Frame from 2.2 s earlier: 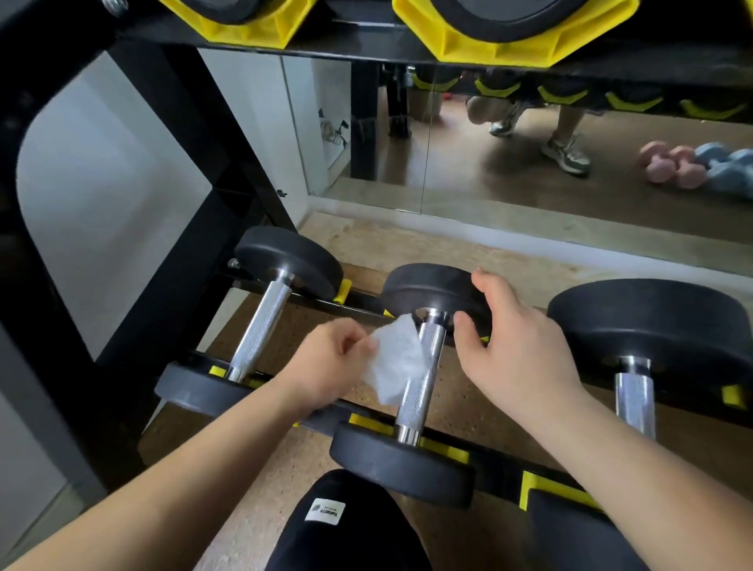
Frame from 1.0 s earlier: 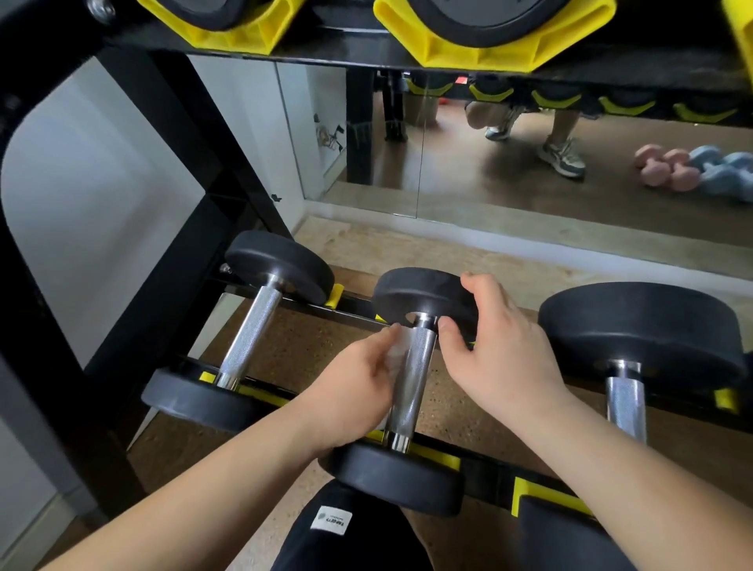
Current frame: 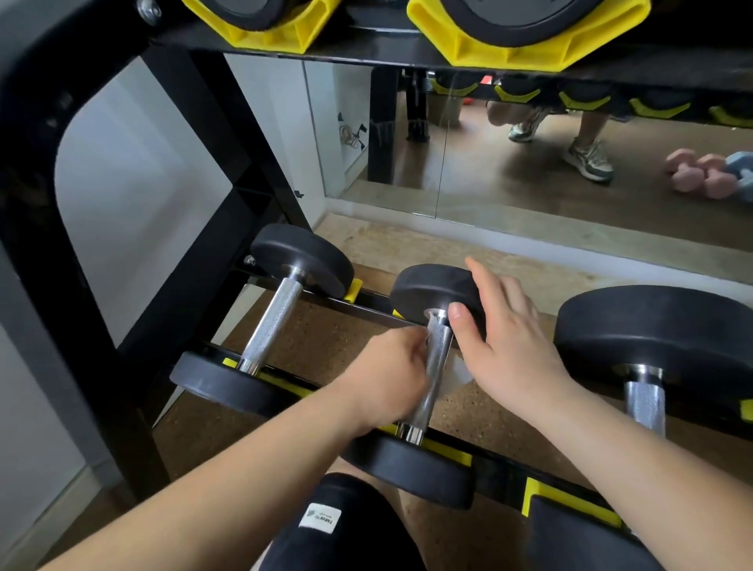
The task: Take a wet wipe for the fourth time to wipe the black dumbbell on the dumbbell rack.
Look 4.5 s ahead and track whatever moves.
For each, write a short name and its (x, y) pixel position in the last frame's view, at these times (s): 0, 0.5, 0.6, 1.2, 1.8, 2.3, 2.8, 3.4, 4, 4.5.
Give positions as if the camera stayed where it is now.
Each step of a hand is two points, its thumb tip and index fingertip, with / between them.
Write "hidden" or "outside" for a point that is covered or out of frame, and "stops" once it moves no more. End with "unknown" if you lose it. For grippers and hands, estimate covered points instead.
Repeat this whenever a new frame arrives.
white wet wipe: (447, 371) (440, 377) (424, 362) (425, 363) (441, 367) (431, 356) (442, 338) (417, 345) (439, 359) (357, 332)
left hand: (424, 350)/(434, 359) (418, 357)/(435, 359) (411, 368)/(427, 381) (407, 362)/(430, 374) (429, 375)/(440, 393) (450, 380)/(435, 341) (438, 375)/(462, 353) (413, 317)/(429, 303) (440, 400)/(451, 389) (362, 281)/(365, 317)
right hand: (456, 303)/(467, 256) (453, 305)/(470, 256) (453, 305)/(469, 257) (457, 305)/(469, 258) (458, 303)/(465, 259) (458, 302)/(465, 258) (476, 290)/(464, 258) (463, 299)/(464, 258) (468, 293)/(463, 260) (462, 297)/(462, 259)

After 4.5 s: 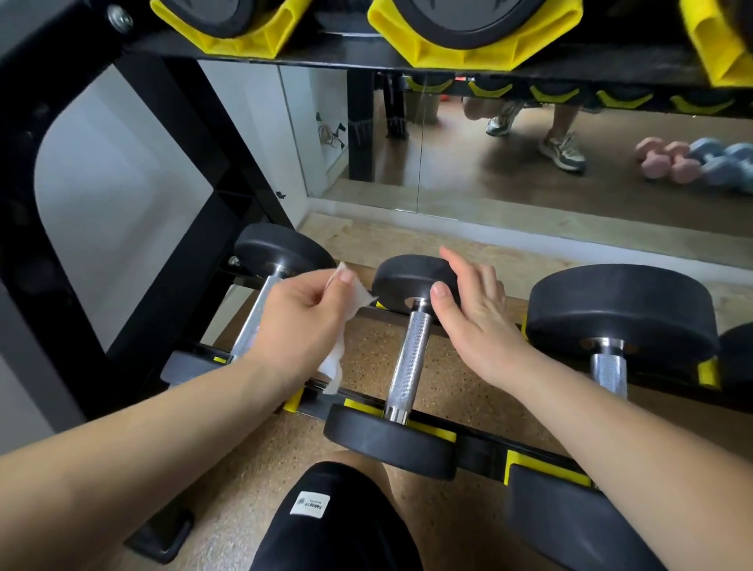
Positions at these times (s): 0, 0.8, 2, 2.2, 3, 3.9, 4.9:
white wet wipe: (341, 320) (373, 349) (394, 339) (412, 370) (398, 352) (400, 320) (397, 369)
left hand: (344, 272)/(349, 307) (376, 295)/(389, 326) (409, 312)/(422, 308) (427, 293)/(440, 294) (372, 382)/(393, 379) (367, 388)/(387, 406) (369, 389)/(386, 395)
right hand: (438, 282)/(438, 247) (441, 282)/(441, 247) (449, 345)/(398, 308) (426, 331)/(428, 326) (421, 327)/(410, 327) (396, 362)/(400, 356) (398, 366)/(404, 357)

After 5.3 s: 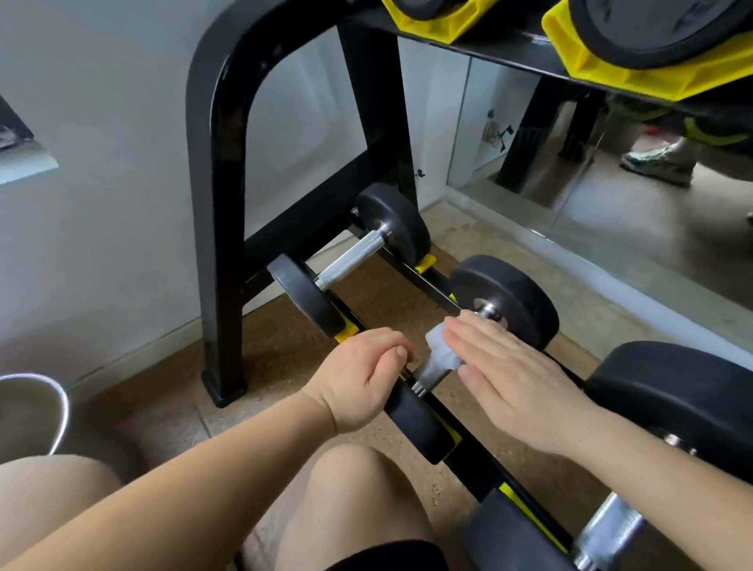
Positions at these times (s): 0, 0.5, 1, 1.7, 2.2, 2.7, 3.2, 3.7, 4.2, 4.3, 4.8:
white wet wipe: (440, 350) (442, 358) (434, 346) (453, 345) (438, 372) (498, 339) (433, 362) (496, 360) (493, 351) (488, 343) (442, 350)
left hand: (398, 345)/(409, 360) (419, 359)/(422, 370) (414, 365)/(411, 368) (418, 360)/(414, 371) (420, 354)/(407, 377) (422, 352)/(411, 375) (419, 351)/(405, 376) (429, 358)/(413, 380) (432, 364)/(424, 372) (435, 373)/(432, 360) (423, 417)/(428, 373)
right hand: (462, 365)/(444, 327) (444, 356)/(443, 338) (450, 371)/(446, 330) (454, 313)/(450, 312) (449, 342)/(434, 342) (525, 315)/(524, 332) (442, 339)/(434, 341) (493, 328)/(502, 341) (508, 331)/(510, 329) (510, 325)/(512, 324) (457, 366)/(439, 356)

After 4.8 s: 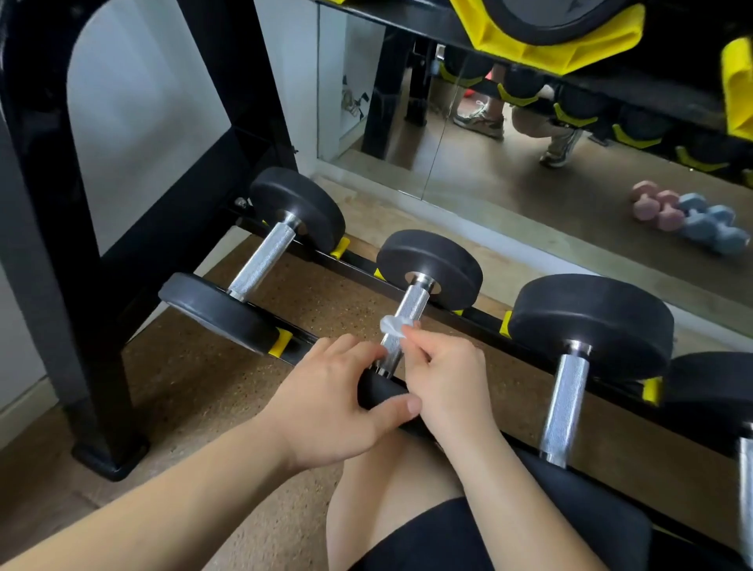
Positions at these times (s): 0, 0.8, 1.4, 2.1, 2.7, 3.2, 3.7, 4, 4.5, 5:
white wet wipe: (395, 331) (391, 349) (430, 287) (425, 299) (411, 333) (376, 324) (270, 269) (259, 249) (272, 247) (269, 239)
left hand: (418, 403)/(394, 358) (409, 402)/(394, 356) (403, 380)/(388, 341) (416, 410)/(390, 339) (416, 410)/(389, 344) (385, 344)/(378, 290) (267, 247)/(254, 235) (239, 215)/(236, 227) (265, 219)/(264, 225) (264, 213)/(257, 239)
right hand: (413, 342)/(394, 337) (408, 357)/(391, 347) (429, 301)/(414, 314) (443, 303)/(436, 314) (423, 331)/(408, 319) (395, 327)/(379, 323) (297, 255)/(278, 227) (290, 232)/(270, 210) (285, 180)/(304, 181) (288, 180)/(304, 180)

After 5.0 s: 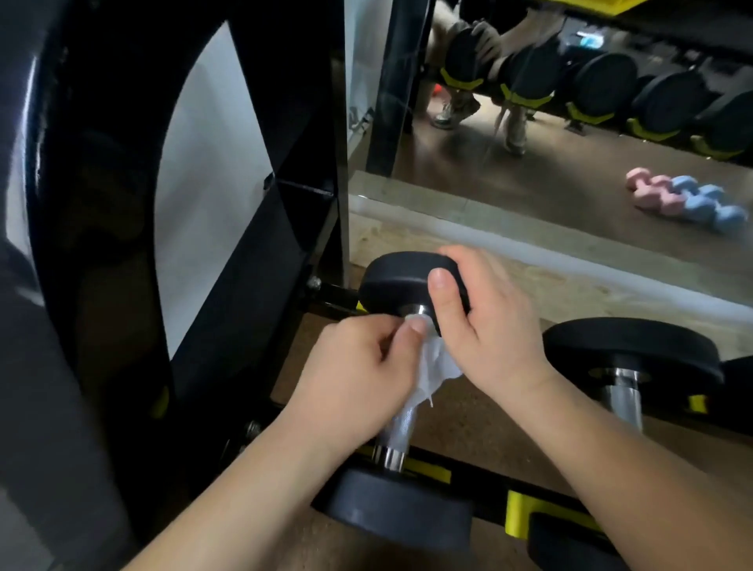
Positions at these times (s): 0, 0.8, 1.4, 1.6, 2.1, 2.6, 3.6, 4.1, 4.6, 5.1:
white wet wipe: (431, 359) (398, 377) (354, 369) (407, 364) (402, 377) (373, 368) (424, 415) (420, 338) (391, 326) (426, 347)
left hand: (414, 321)/(407, 358) (390, 376)/(383, 376) (334, 371)/(343, 378) (411, 364)/(399, 359) (401, 382)/(391, 377) (330, 333)/(337, 378) (409, 420)/(411, 475) (424, 374)/(417, 334) (342, 302)/(350, 328) (426, 396)/(438, 352)
right hand: (443, 268)/(438, 255) (470, 270)/(449, 241) (466, 268)/(442, 246) (465, 270)/(441, 250) (469, 269)/(446, 250) stops

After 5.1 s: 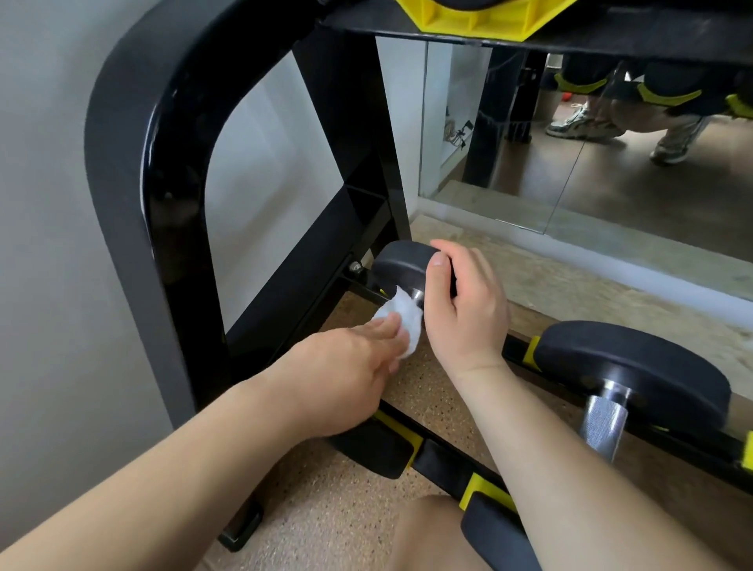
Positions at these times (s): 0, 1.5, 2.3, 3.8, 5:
white wet wipe: (401, 320) (410, 312) (436, 369) (387, 384) (409, 320)
left hand: (390, 357)/(416, 329) (356, 356)/(356, 309) (354, 355)/(359, 325) (348, 357)/(357, 365) (347, 353)/(352, 379)
right hand: (446, 257)/(435, 242) (403, 315)/(413, 301) (438, 352)/(431, 365) (394, 368)/(381, 374) (399, 337)/(385, 333)

